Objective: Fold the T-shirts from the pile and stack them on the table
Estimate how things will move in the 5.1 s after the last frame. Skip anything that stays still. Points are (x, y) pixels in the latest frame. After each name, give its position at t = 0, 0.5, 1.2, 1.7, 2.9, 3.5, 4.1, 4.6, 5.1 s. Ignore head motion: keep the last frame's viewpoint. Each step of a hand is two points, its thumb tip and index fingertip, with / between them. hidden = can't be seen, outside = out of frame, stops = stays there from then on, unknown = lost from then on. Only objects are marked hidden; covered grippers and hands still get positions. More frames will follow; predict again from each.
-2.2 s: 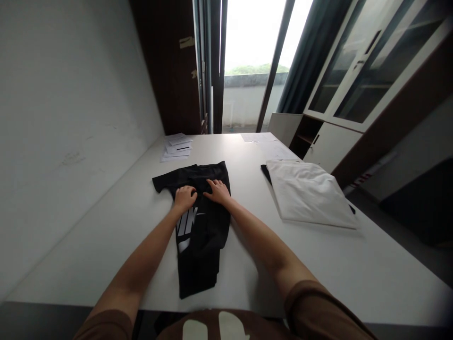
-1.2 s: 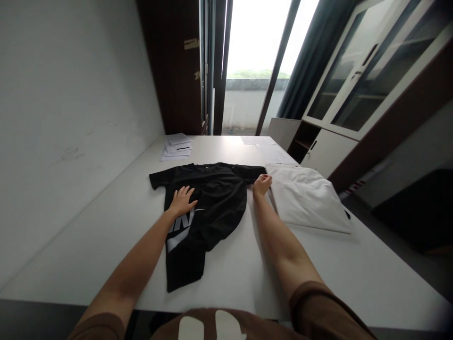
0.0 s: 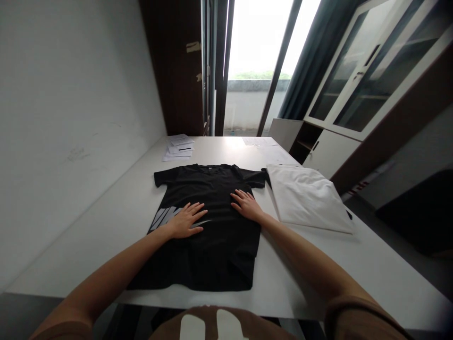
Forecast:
black Nike T-shirt: (209, 219) (205, 224) (195, 216) (198, 216) (197, 219) (196, 217) (196, 220) (199, 212) (200, 214)
left hand: (203, 230)/(209, 213) (199, 215)/(203, 204) (177, 189)/(174, 182) (179, 190)/(176, 184) (175, 190)/(173, 184) (178, 191)/(178, 189) (198, 198)/(195, 189) (202, 195)/(198, 187) (193, 196)/(190, 189)
right hand: (233, 203)/(232, 194) (226, 210)/(225, 198) (207, 224)/(206, 215) (231, 251)/(230, 257) (218, 191)/(221, 184) (244, 181)/(250, 179) (250, 181)/(251, 181) (233, 182)/(231, 178) (216, 200)/(215, 191)

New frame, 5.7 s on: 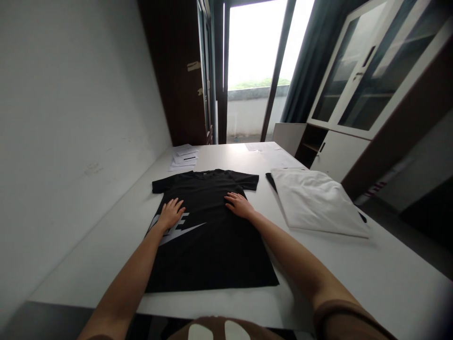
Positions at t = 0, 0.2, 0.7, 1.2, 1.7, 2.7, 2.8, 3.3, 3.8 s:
left hand: (183, 208)/(182, 201) (182, 206)/(181, 200) (182, 209)/(181, 201) (182, 209)/(181, 201) (182, 209)/(181, 201) (182, 209)/(181, 201) (182, 209)/(181, 201) (195, 214)/(196, 203) (243, 267)/(253, 250)

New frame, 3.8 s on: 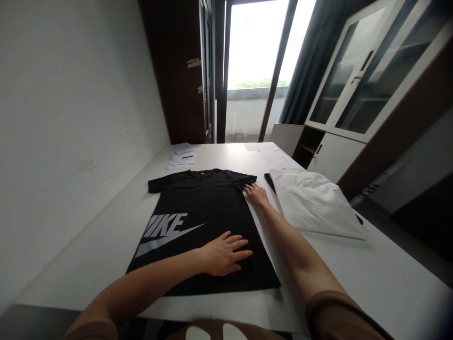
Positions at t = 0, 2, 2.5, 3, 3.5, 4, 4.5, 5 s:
black Nike T-shirt: (203, 222) (193, 223) (187, 225) stops
left hand: (242, 268)/(252, 251) (244, 272)/(238, 268) (217, 272)/(214, 271) (202, 280)/(207, 272) (196, 273)/(205, 264) (180, 226)/(186, 225) (155, 193)/(155, 191) (161, 185)/(163, 184)
right hand: (245, 188)/(245, 185) (227, 171)/(227, 166) (212, 166)/(211, 163) (196, 179)/(198, 170) (187, 190)/(186, 184) (192, 192)/(188, 190) (202, 201)/(199, 202) (202, 202)/(199, 201)

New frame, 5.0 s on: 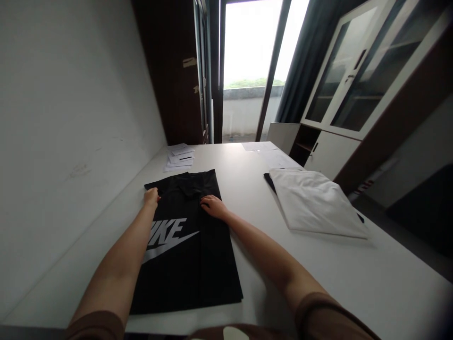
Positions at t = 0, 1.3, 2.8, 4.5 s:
black Nike T-shirt: (188, 232) (198, 236) (194, 239) (206, 229)
left hand: (158, 188)/(160, 188) (202, 199)/(205, 204) (162, 231)/(163, 232) (213, 268)/(212, 263)
right hand: (202, 206)/(198, 205) (203, 184)/(202, 185) (199, 183)/(201, 183) (211, 164)/(209, 165)

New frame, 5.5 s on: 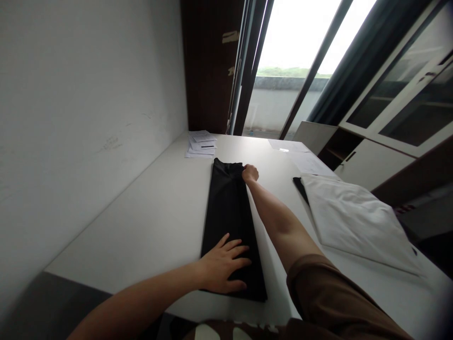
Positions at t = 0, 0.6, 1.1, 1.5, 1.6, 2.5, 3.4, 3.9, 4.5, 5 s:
black Nike T-shirt: (231, 227) (231, 225) (233, 223) (239, 205) (239, 205) (236, 206) (244, 201) (246, 208) (247, 213) (244, 217)
left hand: (248, 292)/(253, 264) (245, 303)/(256, 268) unknown
right hand: (245, 168)/(244, 168) (220, 180)/(219, 179) (255, 208)/(248, 201) (267, 238)/(258, 219) (266, 239)/(257, 220) (254, 247)/(246, 224) (267, 222)/(263, 227) (272, 222)/(262, 222) (270, 230)/(258, 227) (262, 238)/(251, 235)

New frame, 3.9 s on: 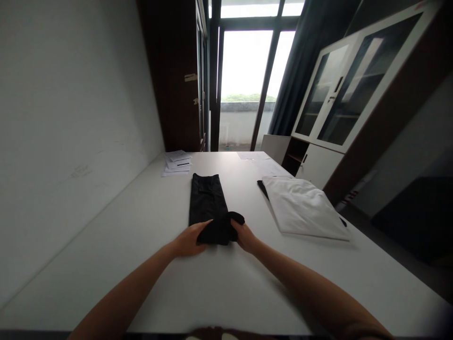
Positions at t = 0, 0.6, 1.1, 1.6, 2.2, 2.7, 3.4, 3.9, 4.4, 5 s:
black Nike T-shirt: (211, 211) (212, 214) (209, 219) (209, 248) (208, 236) stops
left hand: (205, 245)/(213, 220) (202, 228)/(204, 230) (196, 216)/(205, 227) (194, 213)/(199, 222) (203, 203)/(203, 203) (194, 203)/(194, 196) (201, 209)/(202, 199) (200, 210)/(198, 203) (193, 208)/(189, 199) (191, 209)/(197, 208)
right hand: (229, 217)/(225, 220) (227, 223)/(222, 225) (222, 231)/(217, 233) (224, 218)/(220, 221) (221, 205)/(218, 198) (220, 203)/(218, 194) (217, 203)/(214, 196) (211, 209)/(211, 201) (219, 208)/(226, 205) (223, 205)/(223, 197)

